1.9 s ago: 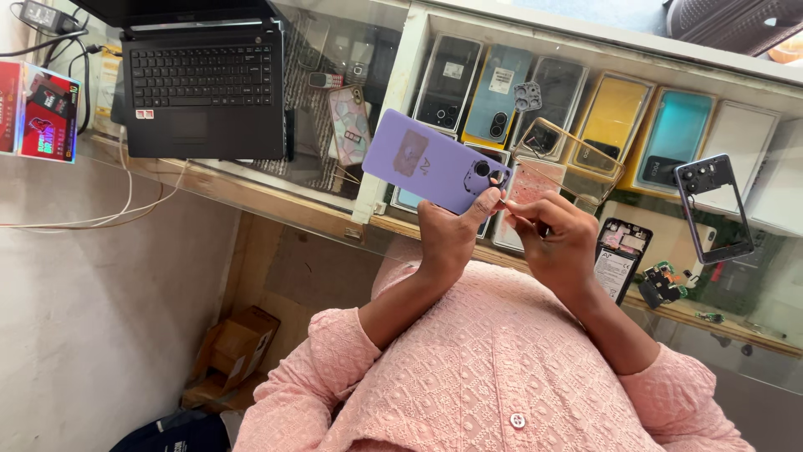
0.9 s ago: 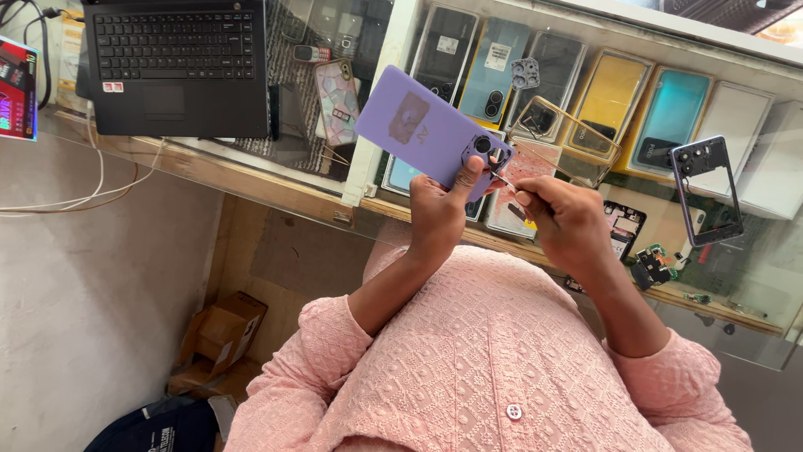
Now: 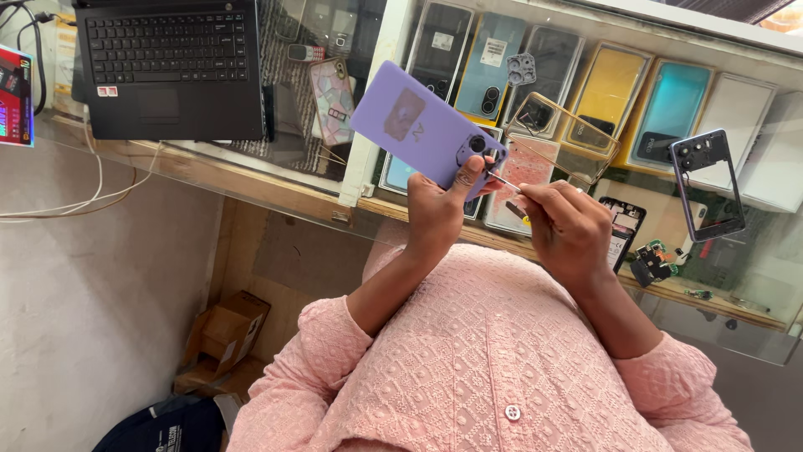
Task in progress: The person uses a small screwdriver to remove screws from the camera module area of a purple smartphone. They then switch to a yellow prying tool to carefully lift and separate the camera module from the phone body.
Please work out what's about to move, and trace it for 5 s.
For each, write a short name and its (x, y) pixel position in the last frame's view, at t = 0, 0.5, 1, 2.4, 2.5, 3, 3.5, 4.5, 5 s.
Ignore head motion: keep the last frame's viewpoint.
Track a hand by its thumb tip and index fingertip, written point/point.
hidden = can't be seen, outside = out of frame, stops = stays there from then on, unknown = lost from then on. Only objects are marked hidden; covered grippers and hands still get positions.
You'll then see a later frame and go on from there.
purple phone back cover: (427, 129) (435, 135) (444, 135) (447, 136) (454, 138) (455, 138) (446, 141) (450, 136) (454, 133)
small thin metal screwdriver: (514, 187) (517, 187) (521, 190) (543, 177) (537, 179) (526, 186) (515, 187) (520, 179) (519, 173)
left hand: (478, 162)/(487, 162) (478, 162)/(493, 165) (483, 168)/(496, 174) (486, 169)/(497, 172) (488, 172)/(498, 168) (490, 178)/(502, 171) (487, 176)/(497, 168) (499, 177)/(504, 164) (498, 177)/(504, 164)
right hand: (520, 195)/(525, 190) (528, 193)/(529, 188) (527, 193)/(528, 187) (548, 185)/(545, 174) (542, 190)/(537, 176) (540, 192)/(526, 178) (527, 194)/(514, 181) (524, 190)/(516, 174) (527, 183)/(520, 170)

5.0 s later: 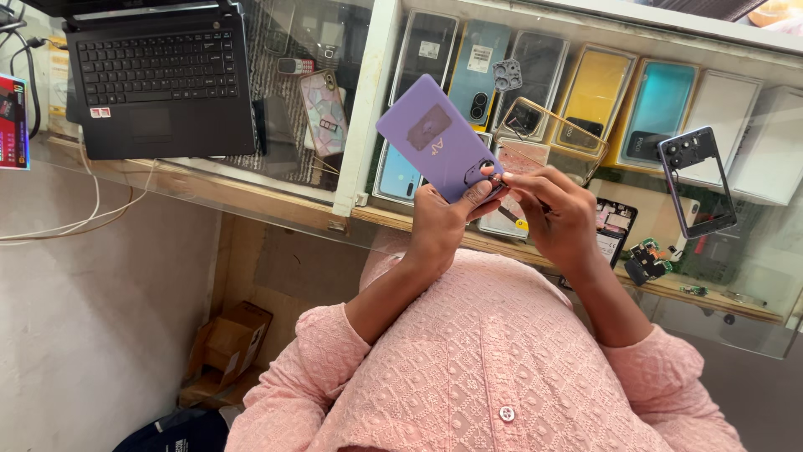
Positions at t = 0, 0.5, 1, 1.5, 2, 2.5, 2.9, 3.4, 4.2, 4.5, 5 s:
purple phone back cover: (442, 142) (441, 138) (440, 144) (445, 147) (450, 142) (450, 141) (449, 140) (449, 142) (455, 142) (461, 145) (468, 148)
small thin metal screwdriver: (507, 180) (510, 183) (506, 189) (505, 191) (518, 191) (514, 189) (512, 190) (508, 188) (516, 195) (517, 193) (524, 199)
left hand: (487, 184)/(493, 171) (485, 184)/(492, 169) (483, 191)/(489, 179) (484, 191)/(490, 181) (489, 188)/(496, 174) (489, 190)/(495, 174) (488, 187)/(495, 175) (488, 189)/(495, 175) (482, 189)/(497, 180) (485, 192)/(501, 184) (491, 194)/(506, 191)
right hand: (516, 188)/(508, 176) (516, 188)/(510, 175) (514, 194)/(502, 186) (526, 199)/(506, 189) (521, 192)/(517, 184) (521, 194)/(517, 185) (518, 198)/(513, 189) (517, 194)/(510, 182) (522, 200)/(520, 187) (535, 195)/(520, 188) (522, 201)/(528, 194)

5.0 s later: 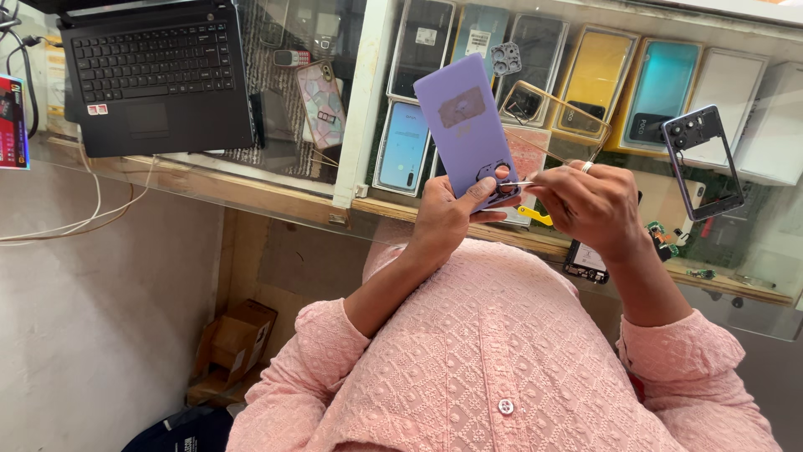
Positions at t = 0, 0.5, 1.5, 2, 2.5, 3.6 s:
purple phone back cover: (468, 133) (469, 134) (476, 134) (482, 137) (487, 138) (480, 143)
small thin metal screwdriver: (526, 183) (522, 184) (524, 188) (526, 196) stops
left hand: (492, 179)/(507, 176) (489, 179)/(506, 176) (494, 181)/(509, 181) (494, 183)/(510, 185) (496, 184)/(510, 187) (499, 196)/(503, 188)
right hand: (524, 185)/(530, 178) (537, 188)/(526, 179) (536, 189)/(528, 184) (531, 204)/(531, 191) stops

